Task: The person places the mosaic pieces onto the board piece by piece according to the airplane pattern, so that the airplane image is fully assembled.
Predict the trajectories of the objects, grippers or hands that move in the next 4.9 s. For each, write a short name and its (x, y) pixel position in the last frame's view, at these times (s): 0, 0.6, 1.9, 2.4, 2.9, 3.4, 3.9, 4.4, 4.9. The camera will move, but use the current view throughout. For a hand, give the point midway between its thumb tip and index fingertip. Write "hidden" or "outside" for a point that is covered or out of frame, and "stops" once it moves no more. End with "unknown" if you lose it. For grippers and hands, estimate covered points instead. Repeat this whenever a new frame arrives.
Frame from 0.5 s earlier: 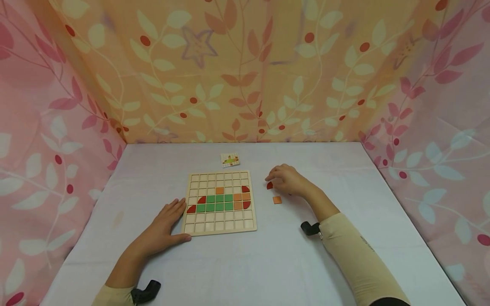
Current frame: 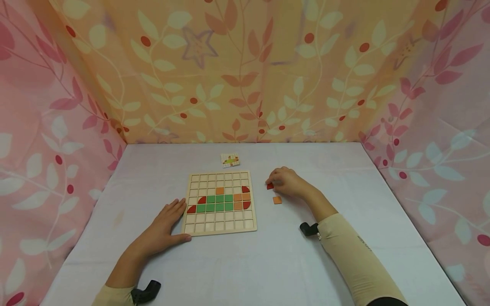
red quarter-circle mosaic piece: (270, 185) (270, 186) (255, 175) (239, 174) (224, 175) (219, 183) stops
right hand: (269, 188) (269, 188) (253, 177) (238, 175) (221, 177) (217, 182) stops

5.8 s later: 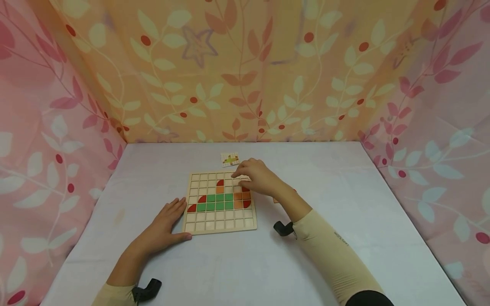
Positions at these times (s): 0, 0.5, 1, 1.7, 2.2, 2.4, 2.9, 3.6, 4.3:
orange square mosaic piece: (276, 201) (276, 201) (276, 201) (276, 201) (277, 199) (276, 199) (276, 201) (261, 201) (241, 199)
right hand: (234, 182) (251, 189) (266, 194) (276, 196) (277, 200) (276, 200) (275, 202) (261, 201) (240, 201)

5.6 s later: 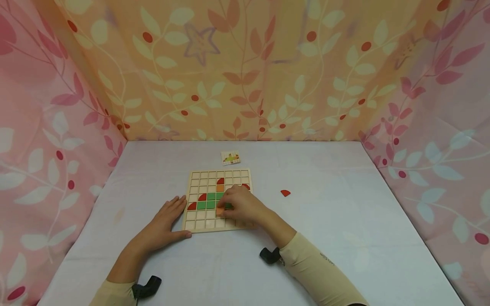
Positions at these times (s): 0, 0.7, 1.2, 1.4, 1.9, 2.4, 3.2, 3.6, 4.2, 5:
right hand: (217, 213) (216, 215) (216, 215) (218, 213) (234, 203) (258, 192) (280, 189) (285, 192) stops

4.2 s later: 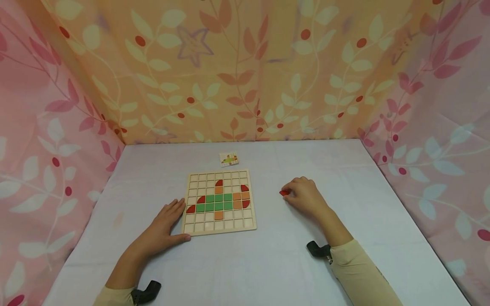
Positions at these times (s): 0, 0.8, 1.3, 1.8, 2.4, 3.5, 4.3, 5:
red quarter-circle mosaic piece: (283, 193) (284, 194) (283, 192) (281, 190) (273, 190) (237, 204) (220, 217) (219, 224)
right hand: (283, 195) (281, 195) (280, 194) (279, 192) (271, 191) (233, 205) (217, 221) (216, 228)

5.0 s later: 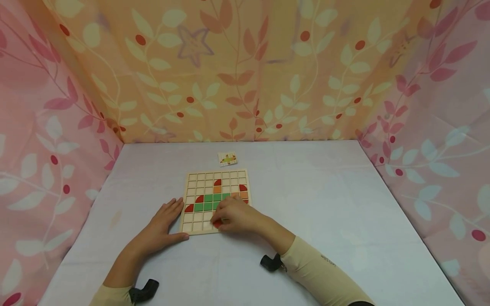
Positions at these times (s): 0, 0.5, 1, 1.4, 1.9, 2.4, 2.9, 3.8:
right hand: (214, 227) (214, 228) (214, 228) (214, 228) (213, 227) (217, 225) (229, 215) (267, 202)

